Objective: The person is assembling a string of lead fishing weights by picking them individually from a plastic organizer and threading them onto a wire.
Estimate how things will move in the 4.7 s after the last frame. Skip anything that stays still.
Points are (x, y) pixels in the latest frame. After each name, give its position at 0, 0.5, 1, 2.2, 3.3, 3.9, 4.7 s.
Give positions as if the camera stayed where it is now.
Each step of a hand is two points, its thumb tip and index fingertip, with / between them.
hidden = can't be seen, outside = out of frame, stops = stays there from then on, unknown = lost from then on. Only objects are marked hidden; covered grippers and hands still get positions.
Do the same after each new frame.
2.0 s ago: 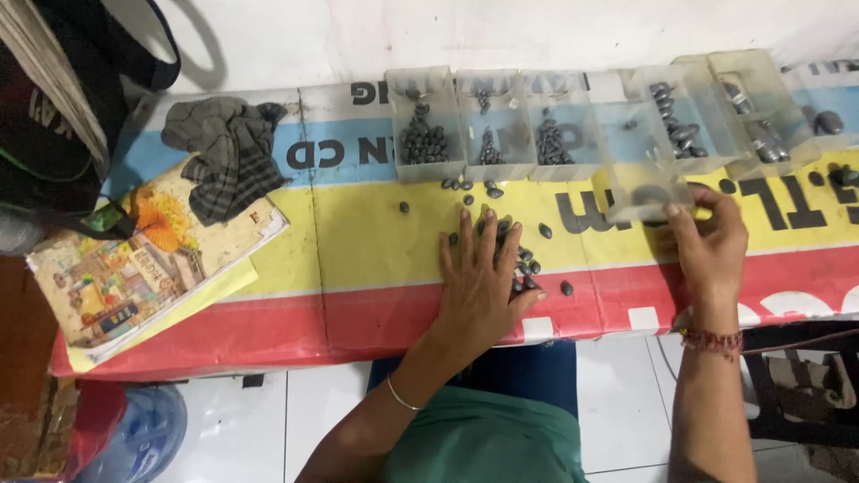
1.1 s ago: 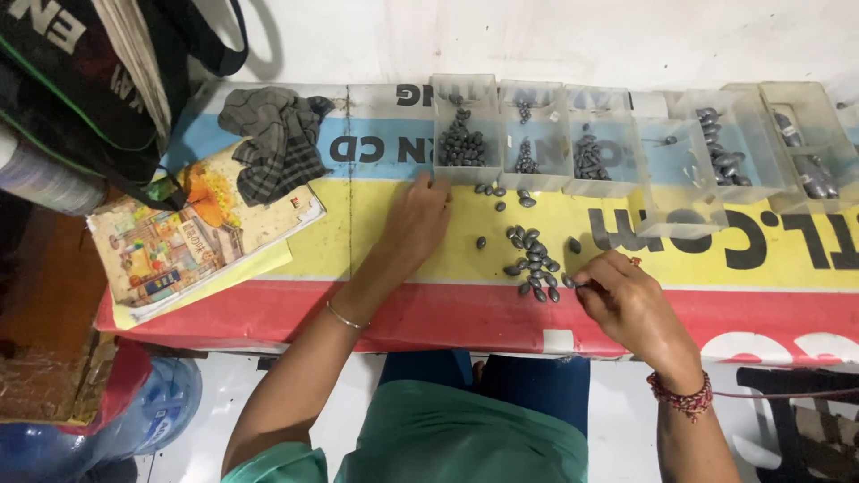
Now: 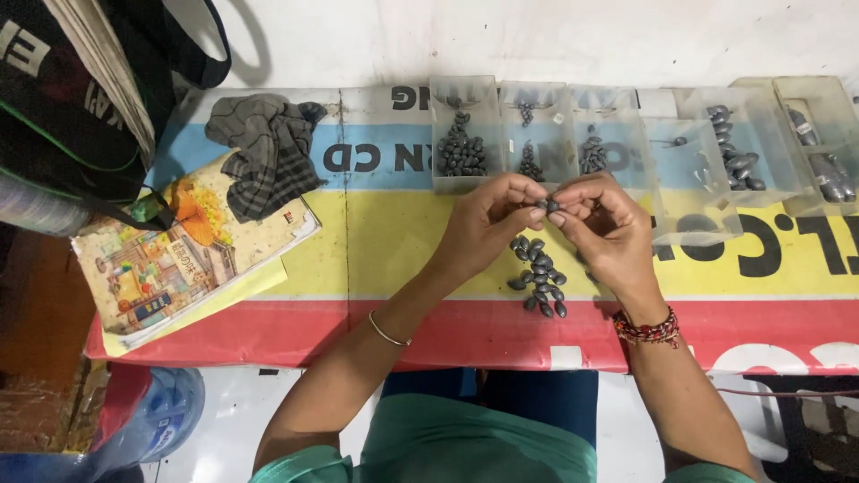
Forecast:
oval lead weight: (553, 207) (555, 207) (553, 213) (611, 213) hidden hidden hidden
left hand: (539, 210)/(542, 194) (541, 216)/(546, 195) (533, 208)/(548, 191) (515, 191)/(519, 186) (490, 206)/(492, 204) (499, 220)/(501, 213) (520, 214)/(525, 203)
right hand: (551, 213)/(558, 193) (552, 215)/(560, 198) (547, 224)/(557, 206) (604, 212)/(611, 202) (519, 223)/(513, 210) (519, 230)/(516, 212) (538, 216)/(538, 192)

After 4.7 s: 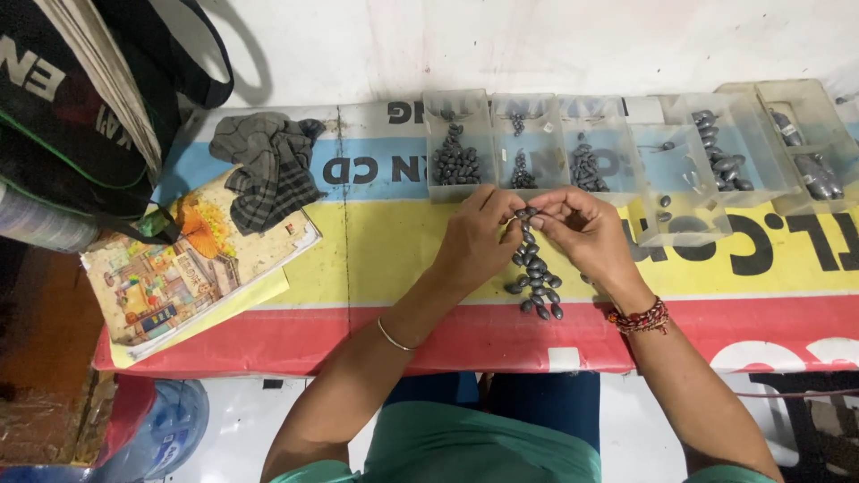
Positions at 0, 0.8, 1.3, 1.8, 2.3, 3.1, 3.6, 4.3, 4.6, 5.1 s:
oval lead weight: (532, 212) (532, 218) (537, 209) (678, 180) hidden hidden hidden hidden hidden hidden
oval lead weight: hidden hidden hidden hidden hidden (533, 219) (535, 219) (540, 219) (544, 215) (665, 183)
left hand: (515, 220)/(519, 209) (520, 213)/(529, 201) (520, 213)/(537, 184) (493, 212)/(498, 206) (496, 224)/(505, 208) (520, 224)/(533, 198) (523, 222)/(537, 201) (522, 221)/(540, 201) (523, 216)/(529, 180) (489, 207)/(493, 204)
right hand: (532, 222)/(531, 198) (525, 226)/(528, 208) (536, 213)/(539, 198) (676, 181)/(671, 168) (520, 231)/(521, 223) (528, 231)/(532, 210) (531, 231)/(537, 208) (536, 229)/(541, 211) (537, 221)/(542, 204) (670, 187)/(666, 176)

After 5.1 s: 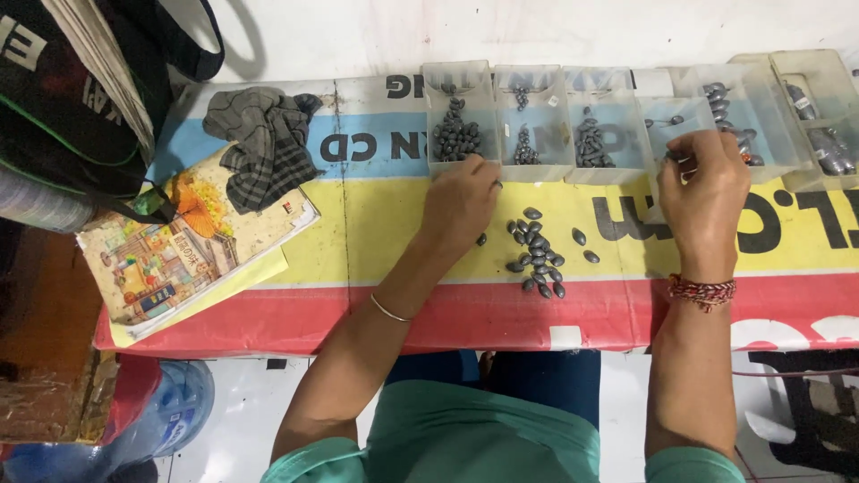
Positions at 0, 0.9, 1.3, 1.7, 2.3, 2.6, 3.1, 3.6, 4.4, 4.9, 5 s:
oval lead weight: hidden (544, 201) (546, 198) (555, 191) (555, 194) (549, 192) (555, 196) (698, 160) hidden hidden hidden
oval lead weight: hidden hidden hidden hidden hidden hidden hidden hidden (509, 210) (534, 199) (533, 200)
left hand: (492, 183)/(496, 180) (526, 201)/(532, 187) (534, 202)/(537, 179) (537, 201)/(538, 184) (543, 205)/(544, 188) (541, 201)/(539, 180) (532, 194)/(536, 168) (505, 236)/(496, 222) (511, 216)/(519, 204) (532, 203)/(542, 185) (534, 200)/(544, 184)
right hand: (679, 161)/(676, 149) (544, 211)/(542, 192) (547, 208)/(546, 188) (560, 197)/(560, 177) (565, 187)/(557, 179) (549, 204)/(543, 186) (539, 210)/(542, 189) (695, 168)/(687, 154) (547, 223)/(542, 207) (545, 210)/(547, 191) (543, 211)/(545, 193)

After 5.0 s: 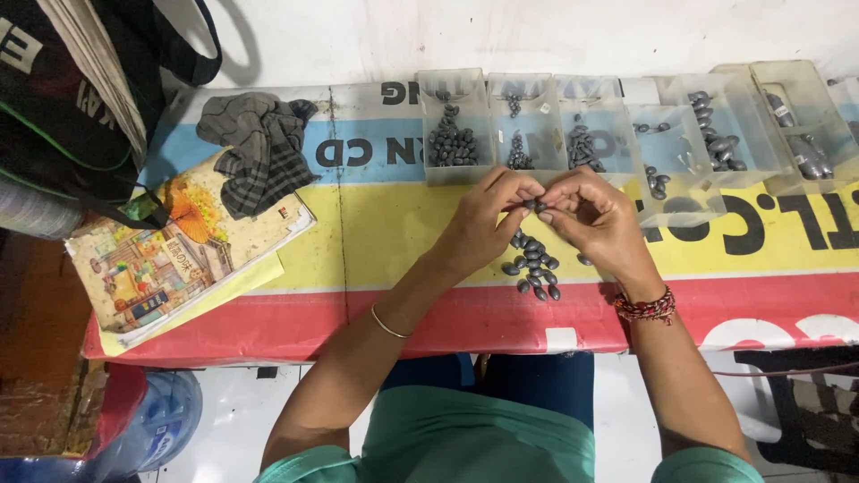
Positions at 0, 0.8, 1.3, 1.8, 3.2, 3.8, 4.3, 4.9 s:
oval lead weight: (540, 207) (543, 203) (540, 205) (540, 204) (546, 203) (544, 206) (594, 182) hidden
left hand: (529, 205)/(540, 188) (521, 193)/(530, 182) (527, 198)/(528, 176) (530, 205)/(534, 176) (531, 201)/(532, 174) (534, 206)/(541, 175) (527, 194)/(537, 158) (507, 239)/(511, 225)
right hand: (539, 215)/(540, 197) (540, 214)/(545, 195) (537, 214)/(541, 197) (535, 214)/(540, 198) (542, 212)/(548, 195) (539, 214)/(545, 199) (594, 179)/(589, 171) (568, 235)/(560, 226)

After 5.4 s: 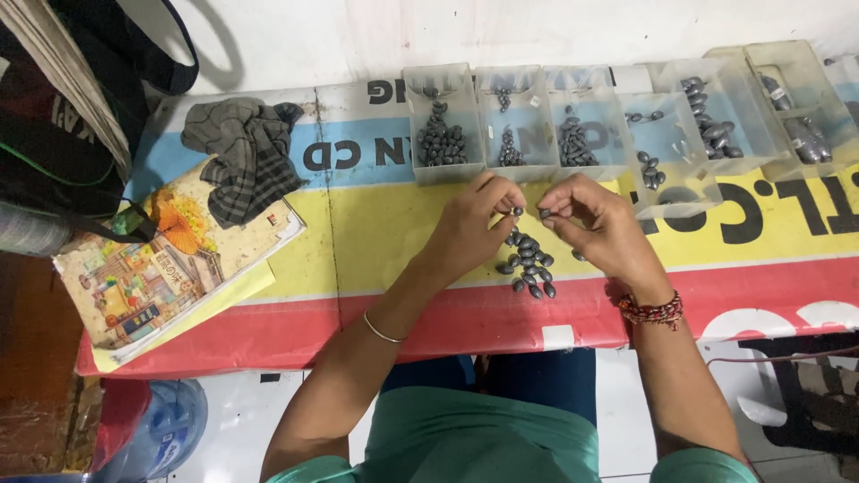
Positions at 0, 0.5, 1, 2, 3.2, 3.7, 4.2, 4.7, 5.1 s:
oval lead weight: (545, 212) (544, 208) (561, 208) (549, 211) (642, 157) hidden hidden hidden hidden
left hand: (515, 217)/(518, 203) (511, 218)/(517, 197) (523, 221)/(529, 217) (533, 207)/(544, 192) (517, 211)/(524, 198) (504, 225)/(513, 220) (527, 219)/(529, 206) (532, 218)/(534, 203) (533, 216)/(534, 200)
right hand: (543, 226)/(540, 204) (543, 219)/(541, 200) (562, 220)/(559, 202) (544, 221)/(546, 203) (647, 159)/(645, 154) (531, 251)/(518, 236) (545, 225)/(539, 203) (547, 214)/(539, 195) (545, 217)/(541, 195)

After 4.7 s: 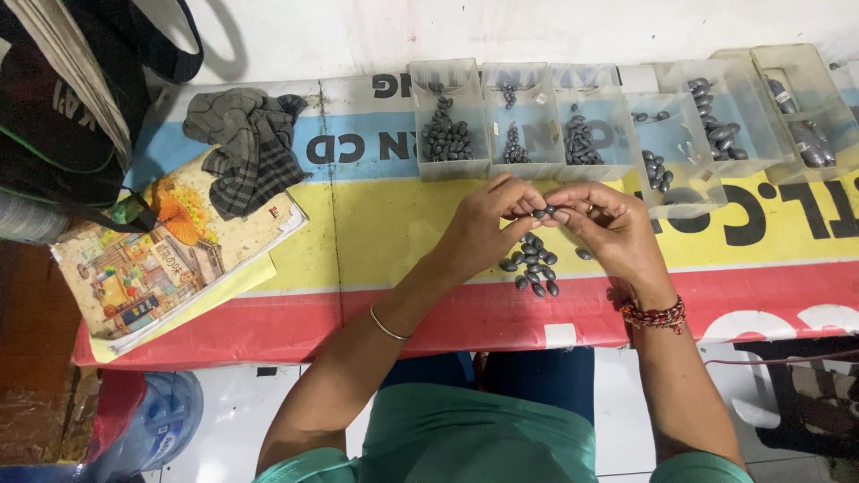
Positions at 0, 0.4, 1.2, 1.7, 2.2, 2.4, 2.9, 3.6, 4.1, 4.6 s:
clear plastic bin: (672, 154) (672, 154) (672, 154) (672, 154) (672, 154) (672, 154) (672, 154) (672, 154) (680, 150) (671, 125)
oval lead weight: hidden hidden hidden (506, 225) (531, 214) (534, 210) (536, 213) (522, 199) (526, 205) (524, 207)
oval lead weight: hidden hidden hidden hidden (542, 212) (545, 209) (549, 212) (592, 191) hidden hidden
left hand: (538, 217)/(540, 202) (539, 214)/(540, 198) (540, 210)/(545, 185) (505, 231)/(503, 225) (530, 221)/(532, 206) (533, 213)/(536, 199) (538, 219)/(536, 206) (520, 203)/(526, 192) (528, 212)/(531, 203) (521, 212)/(527, 197)
right hand: (553, 213)/(546, 193) (551, 216)/(548, 193) (635, 175)/(624, 173) (535, 241)/(519, 229) (544, 226)/(540, 205) (550, 220)/(545, 198) (543, 224)/(547, 203) (581, 196)/(582, 184) (683, 197)/(687, 191) (677, 169)/(674, 158)

